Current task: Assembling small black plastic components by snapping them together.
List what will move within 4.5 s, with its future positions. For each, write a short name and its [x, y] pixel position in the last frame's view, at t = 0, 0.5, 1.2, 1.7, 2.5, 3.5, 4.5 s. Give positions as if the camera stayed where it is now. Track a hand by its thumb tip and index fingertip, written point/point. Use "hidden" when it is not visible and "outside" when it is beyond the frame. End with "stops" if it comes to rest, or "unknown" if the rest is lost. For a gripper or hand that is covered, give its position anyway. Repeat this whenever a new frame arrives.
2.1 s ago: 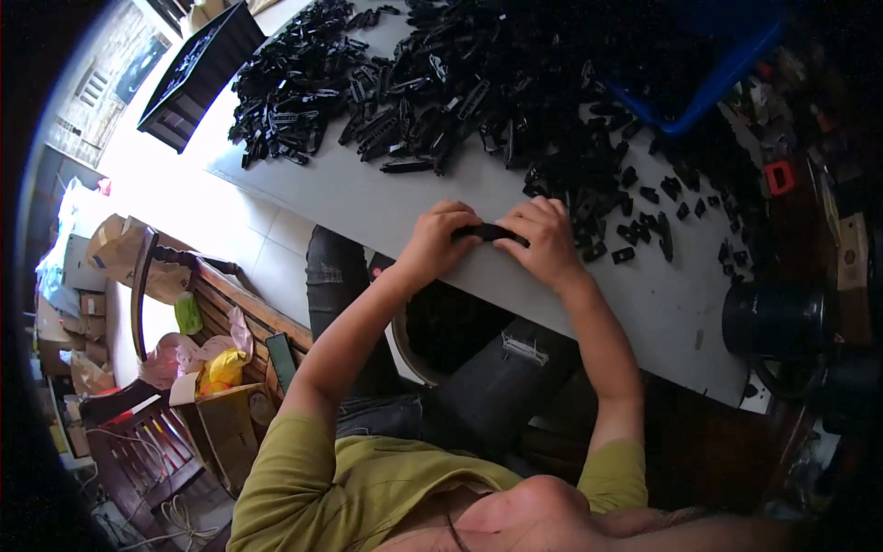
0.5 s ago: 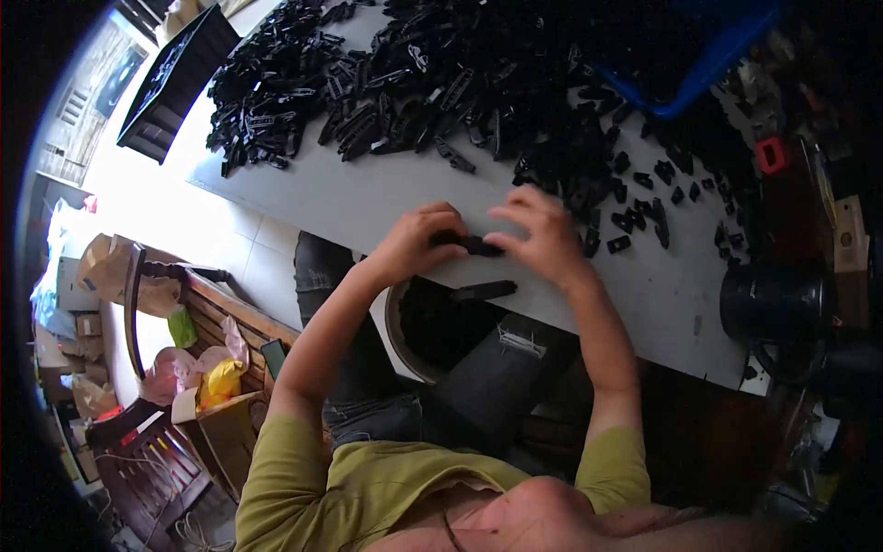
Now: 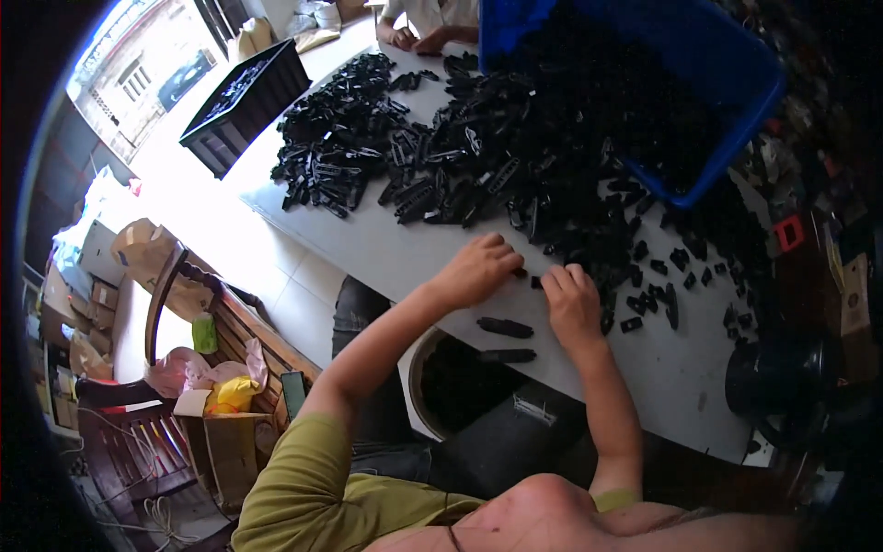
long black plastic piece: [516, 270] [500, 275] [509, 286] [518, 287] [518, 289] [504, 320] [504, 320]
left hand: [508, 278]/[519, 267] [494, 284]/[499, 270] [491, 289]/[502, 276] [503, 295]/[511, 280] [505, 298]/[513, 281] [494, 299]/[508, 277] [499, 302]/[502, 286]
right hand: [551, 285]/[548, 275] [531, 282]/[530, 262] [531, 302]/[532, 283] [587, 267]/[600, 261] [601, 263]/[614, 256] [524, 300]/[529, 279] [589, 330]/[604, 317]

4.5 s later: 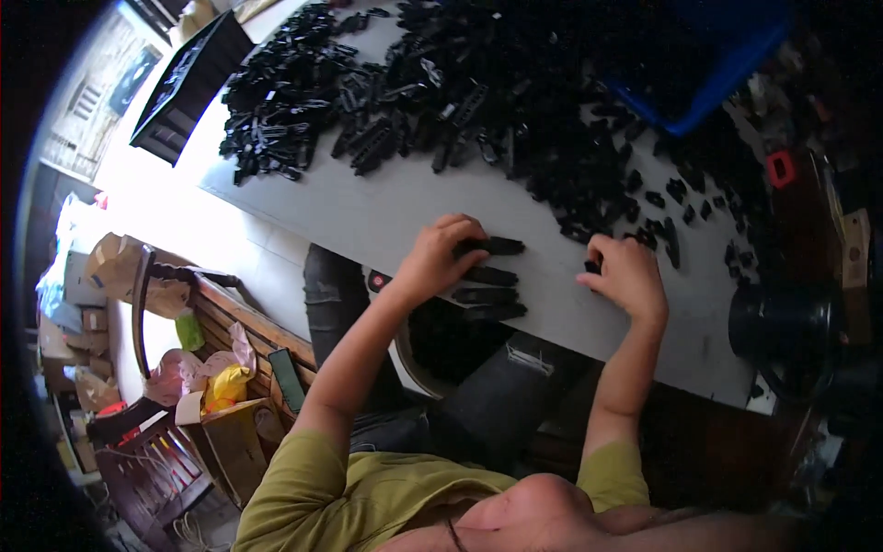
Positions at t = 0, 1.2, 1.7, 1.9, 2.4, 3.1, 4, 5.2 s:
long black plastic piece: [491, 246] [497, 307] stops
long black plastic piece: hidden [397, 180] [479, 227] [484, 226] [492, 231] [492, 289] stops
long black plastic piece: hidden [372, 171] [372, 171] [372, 171] [372, 171] [368, 171] [489, 245] [497, 273]
long black plastic piece: hidden [414, 153] [414, 153] [414, 153] [414, 153] [414, 153] [414, 153] [483, 236]
small black plastic clip: [593, 266] [534, 232] [514, 226] [516, 230] hidden hidden hidden hidden
left hand: [478, 254]/[479, 236] [400, 211]/[397, 196] [481, 241]/[485, 221] [478, 237]/[483, 219] [478, 241]/[484, 225] [368, 186]/[355, 158] [480, 252]/[491, 235] [469, 247]/[476, 232]
right hand: [581, 277]/[596, 263] [525, 242]/[531, 225] [511, 235]/[509, 210] [517, 239]/[515, 215] [524, 238]/[530, 222] [586, 228]/[594, 215] [512, 259]/[512, 239] [520, 249]/[521, 228]

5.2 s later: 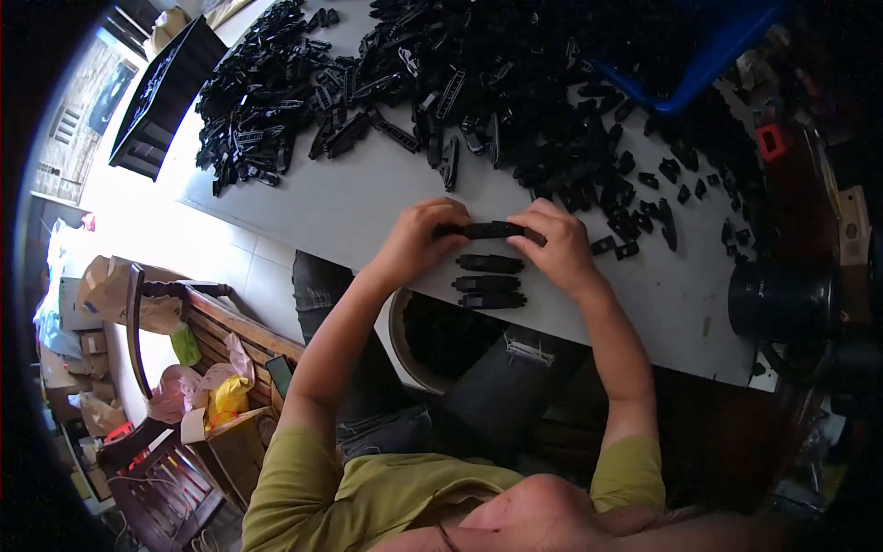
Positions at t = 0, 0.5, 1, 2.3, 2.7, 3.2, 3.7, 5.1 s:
long black plastic piece: [473, 230] [468, 229] [469, 226] [489, 257] stops
long black plastic piece: [450, 163] [450, 163] [450, 163] [466, 200] [477, 221] [478, 225] [491, 245] [492, 256]
long black plastic piece: hidden hidden hidden hidden [472, 185] [472, 185] [472, 185] [487, 221]
left hand: [460, 242]/[465, 226] [457, 239]/[459, 223] [453, 232]/[457, 217] [447, 208]/[464, 192] [461, 225]/[474, 204] [467, 231]/[465, 216] [473, 241]/[474, 227] [489, 228]/[487, 213]
right hand: [512, 240]/[512, 219] [500, 233]/[499, 209] [493, 230]/[492, 209] [522, 219]/[519, 202] [528, 218]/[530, 201] [515, 238]/[513, 216] [549, 201]/[554, 192] [515, 208]/[518, 190]

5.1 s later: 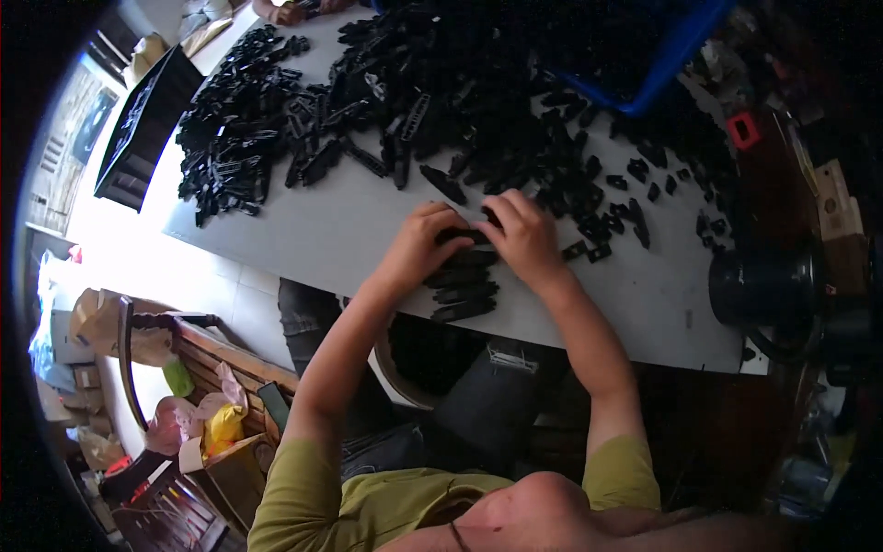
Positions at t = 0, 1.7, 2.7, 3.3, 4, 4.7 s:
long black plastic piece: [461, 236] [449, 268] stops
long black plastic piece: [443, 184] [448, 218] [460, 225] [463, 226] [457, 225] [469, 236]
left hand: [464, 242]/[461, 228] [445, 235]/[452, 214] [449, 234]/[451, 216] [447, 235]/[454, 216] [449, 232]/[455, 213] [443, 223]/[455, 215]
right hand: [488, 221]/[489, 204] [557, 224]/[548, 212] [511, 235]/[516, 224] [502, 246]/[505, 231] [490, 232]/[490, 214] [554, 246]/[561, 227]

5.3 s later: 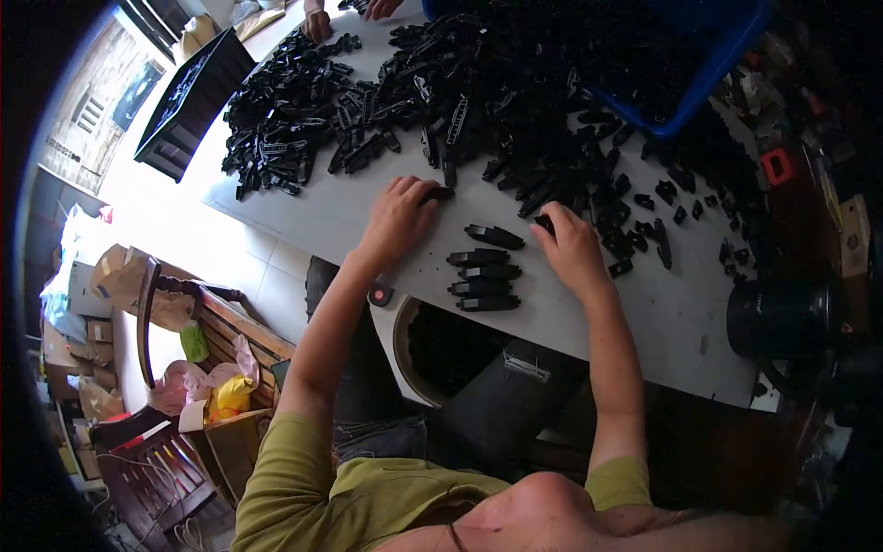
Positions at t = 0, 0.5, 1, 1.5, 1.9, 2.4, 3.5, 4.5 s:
long black plastic piece: [436, 195] [468, 219] [473, 230] [473, 230] [480, 232] [491, 244] stops
left hand: [430, 203]/[437, 185] [452, 226]/[455, 208] [470, 239]/[476, 223] [469, 240]/[474, 224] [471, 244]/[479, 228] [453, 205]/[459, 192] [484, 231]/[489, 216] [483, 231]/[489, 219]
right hand: [535, 229]/[545, 218] [501, 248]/[498, 233] [509, 243]/[507, 219] [512, 251]/[505, 224] [497, 254]/[496, 231] [612, 247]/[613, 235] [565, 220]/[564, 186] [533, 249]/[533, 228]

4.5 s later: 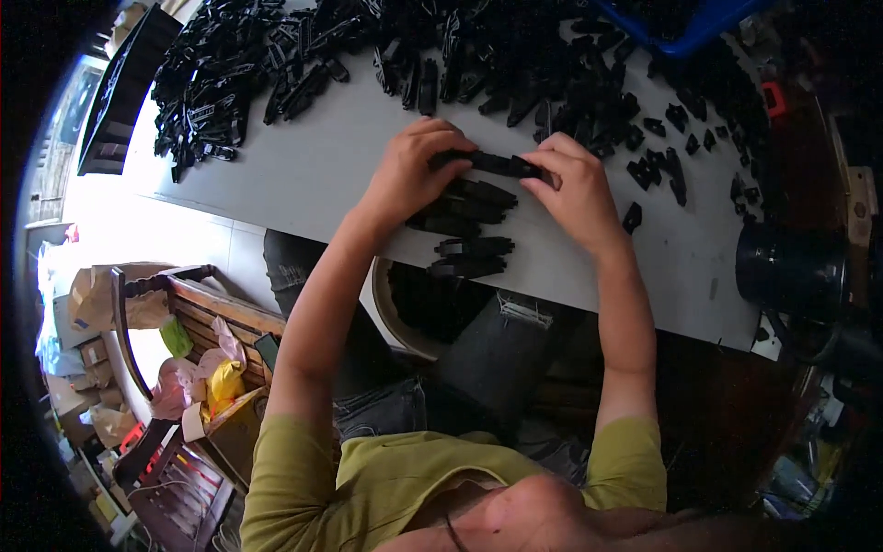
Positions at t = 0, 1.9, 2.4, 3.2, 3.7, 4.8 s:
long black plastic piece: [476, 161] [476, 190] [476, 190] hidden hidden hidden
long black plastic piece: hidden [424, 117] [424, 117] [424, 117] [444, 195] [460, 213]
small black plastic clip: [632, 218] [632, 218] [632, 218] [641, 216] [576, 220] [518, 209]
left hand: [462, 162]/[469, 146] [442, 165]/[446, 143] [453, 170]/[453, 152] [453, 248]/[460, 231] [441, 181]/[454, 158] [469, 208]/[476, 190]
right hand: [525, 179]/[524, 154] [521, 165]/[524, 146] [505, 171]/[506, 150] [631, 215]/[656, 209] [567, 217]/[580, 206] [518, 223]/[519, 197]

